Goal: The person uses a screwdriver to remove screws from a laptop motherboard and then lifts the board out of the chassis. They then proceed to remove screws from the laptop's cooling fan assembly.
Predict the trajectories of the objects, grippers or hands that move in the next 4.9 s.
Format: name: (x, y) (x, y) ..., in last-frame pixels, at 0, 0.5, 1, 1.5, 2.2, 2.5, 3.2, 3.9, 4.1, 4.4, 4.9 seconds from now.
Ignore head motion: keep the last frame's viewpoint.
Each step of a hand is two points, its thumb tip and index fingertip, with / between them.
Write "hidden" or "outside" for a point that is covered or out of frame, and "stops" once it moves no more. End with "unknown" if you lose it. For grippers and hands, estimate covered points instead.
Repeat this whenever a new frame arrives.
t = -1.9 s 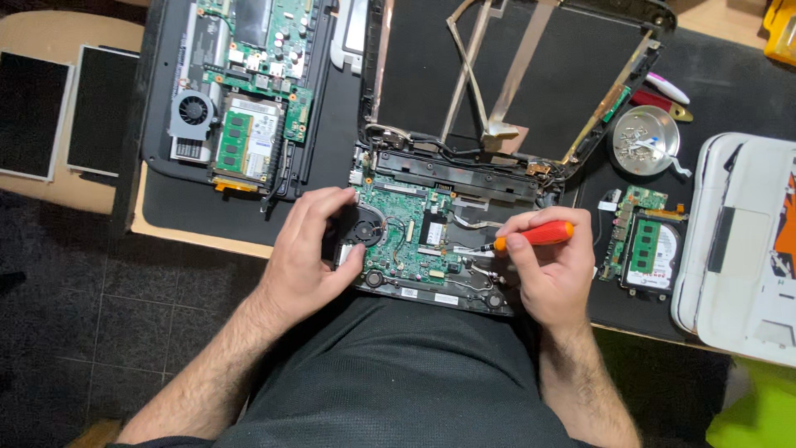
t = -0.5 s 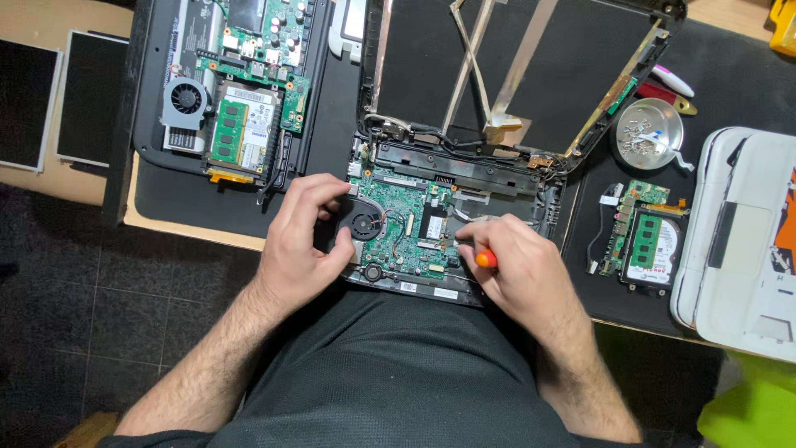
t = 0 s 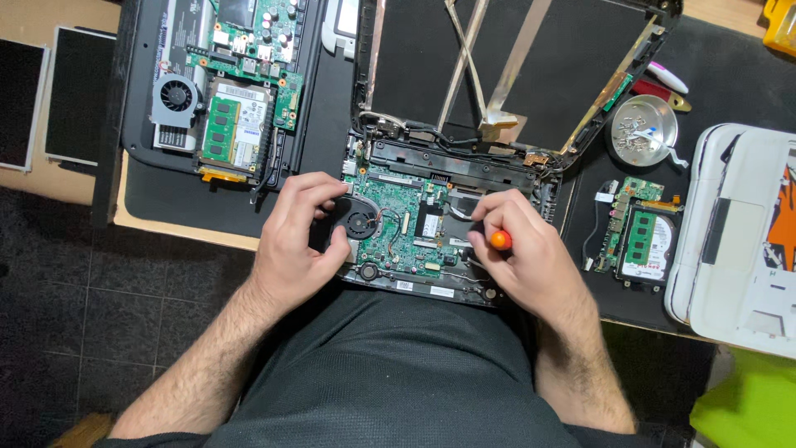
red and orange screwdriver: (498, 239) (485, 261) (479, 269) (471, 277) (475, 265) (481, 273) (485, 277) (488, 282) (491, 283) stops
left hand: (338, 225)/(346, 187) (339, 225)/(349, 191) (339, 225)/(351, 191) (340, 226)/(350, 191) (342, 223)/(351, 191) (339, 223)/(352, 193) (337, 220)/(350, 190) (336, 234)/(348, 204) stops
right hand: (475, 234)/(496, 244) (465, 255)/(484, 262) (460, 263)/(477, 269) (446, 270)/(469, 275) (451, 259)/(475, 265) (452, 259)/(475, 270) (453, 258)/(477, 273) (452, 258)/(479, 277) (457, 259)/(483, 279) stops

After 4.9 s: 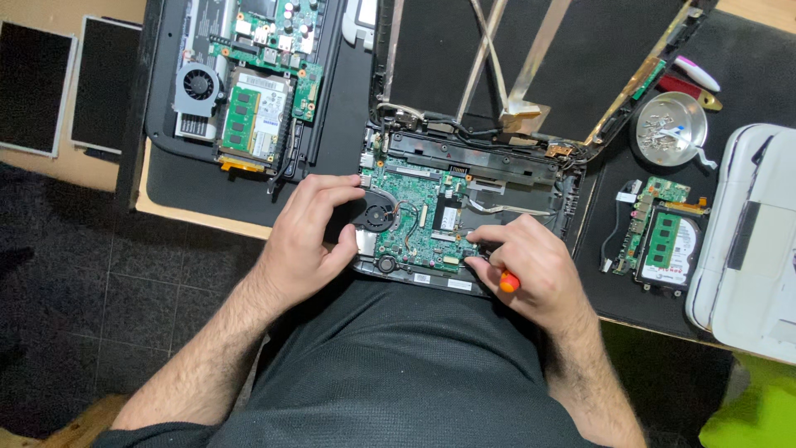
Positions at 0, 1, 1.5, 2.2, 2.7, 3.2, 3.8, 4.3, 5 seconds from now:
red and orange screwdriver: (509, 281) (502, 276) (495, 281) (505, 284) (597, 274) (515, 253) (488, 252) (480, 252) (493, 277)
left hand: (349, 222)/(364, 192) (350, 223)/(375, 203) (379, 222)/(387, 196) (382, 222)/(386, 195) (372, 245)/(364, 196) (351, 231)/(360, 198) (350, 231)/(357, 199) (353, 254)/(359, 200) (384, 258)/(321, 178)
right hand: (471, 253)/(498, 277) (465, 249)/(494, 272) (461, 251)/(488, 274) (465, 254)/(494, 279) (558, 258)/(587, 273) (505, 247)/(495, 244) (485, 252)/(478, 247) (478, 260)/(469, 247) (461, 251)/(483, 270)

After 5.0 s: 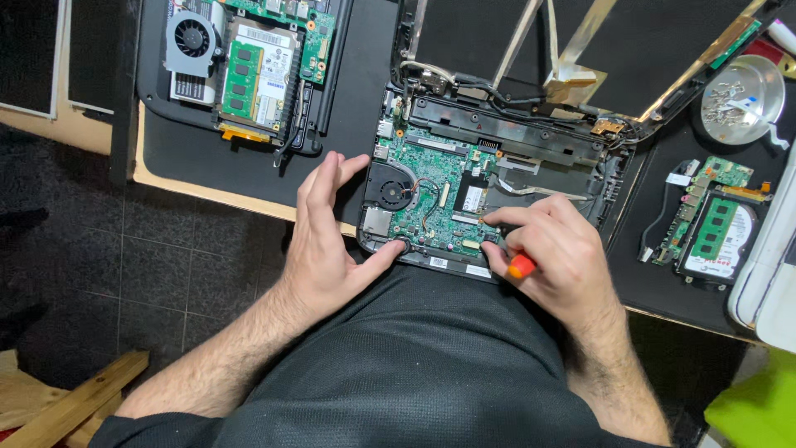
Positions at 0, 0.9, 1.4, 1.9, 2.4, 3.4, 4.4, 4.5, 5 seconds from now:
red and orange screwdriver: (520, 265) (529, 267) (502, 250) (401, 215) (395, 220) (525, 243) (517, 245) (516, 245) (537, 254)
green laptop motherboard with black fan: (432, 197) (430, 198) (426, 200) (414, 182) (417, 181) (432, 198) stops
left hand: (400, 239)/(332, 150) (400, 242)/(351, 156) (376, 215)/(348, 140) (378, 220)/(359, 147) (380, 224)/(362, 150) (400, 221)/(407, 197) (384, 206)/(389, 206) (382, 204)/(388, 205) (419, 216)/(425, 187)
right hand: (485, 235)/(509, 257) (487, 234)/(522, 262) (481, 276)/(476, 229) (380, 223)/(386, 200) (381, 227)/(379, 187) (508, 222)/(531, 222) (499, 227)/(518, 226) (498, 226)/(518, 226) (524, 235)/(545, 238)

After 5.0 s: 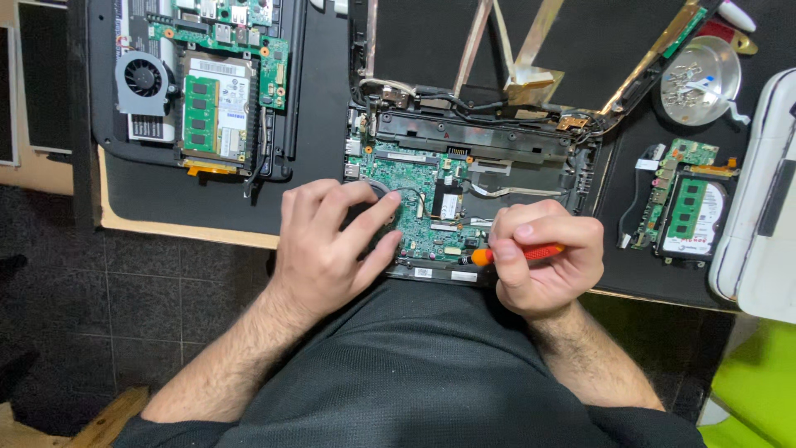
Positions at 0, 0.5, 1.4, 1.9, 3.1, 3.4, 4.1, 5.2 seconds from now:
red and orange screwdriver: (515, 254) (519, 252) (534, 248) (533, 249) (548, 242) (550, 228) (506, 206) (498, 201)
left hand: (396, 228)/(398, 198) (433, 199)/(430, 201) (423, 245)/(415, 233) (381, 173)/(380, 132) (413, 217)/(407, 189) (449, 242)/(409, 238) (449, 237)/(443, 213) (447, 244)/(443, 217)
right hand: (500, 237)/(521, 237) (507, 233)/(525, 232) (570, 254)/(572, 231) (564, 249)/(571, 231) (569, 241)/(572, 215) (566, 239)/(585, 206) (477, 204)/(510, 188) (523, 209)/(512, 191)

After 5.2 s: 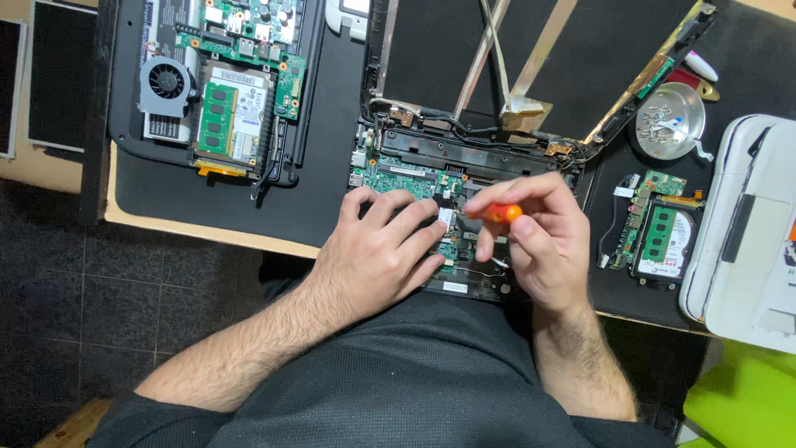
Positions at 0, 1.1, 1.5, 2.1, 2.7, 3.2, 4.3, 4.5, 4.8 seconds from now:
red and orange screwdriver: (493, 213) (491, 210) (493, 207) (547, 208) (739, 161) (774, 166) (502, 184) (506, 184) (511, 184)
right hand: (516, 220)/(506, 205) (518, 207)/(490, 185) (527, 203)/(500, 177) (588, 212)/(558, 189) (711, 142)/(711, 140) (742, 163)/(694, 147) (460, 216)/(489, 208) stops

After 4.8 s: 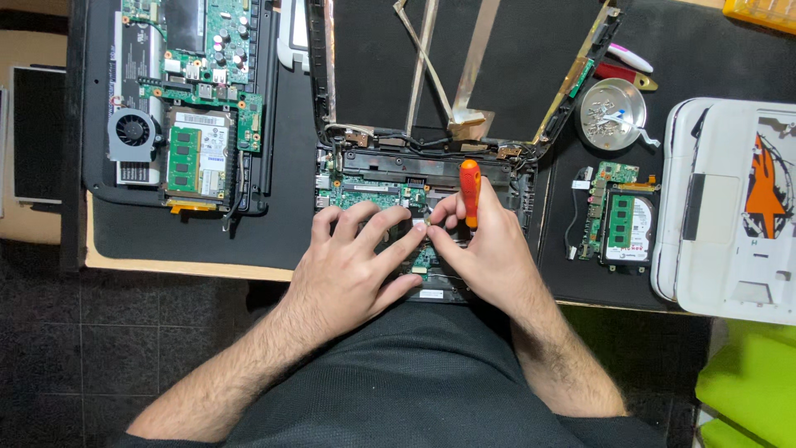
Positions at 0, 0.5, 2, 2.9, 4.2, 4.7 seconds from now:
red and orange screwdriver: (471, 193) (553, 200) (689, 219) (560, 209) (546, 215) (546, 215)
small wireless card with white label: (419, 224) (479, 221) (652, 216) (644, 217) stops
left hand: (420, 276)/(419, 230) (414, 273)/(419, 231) (417, 272)/(415, 232) (320, 229)/(321, 213) (366, 222)/(355, 231) (359, 219)/(353, 226)
right hand: (435, 229)/(458, 217) (492, 221)/(522, 221) (647, 229)/(676, 227) (551, 221)/(572, 180) (443, 269)/(431, 246) (441, 269)/(430, 253)

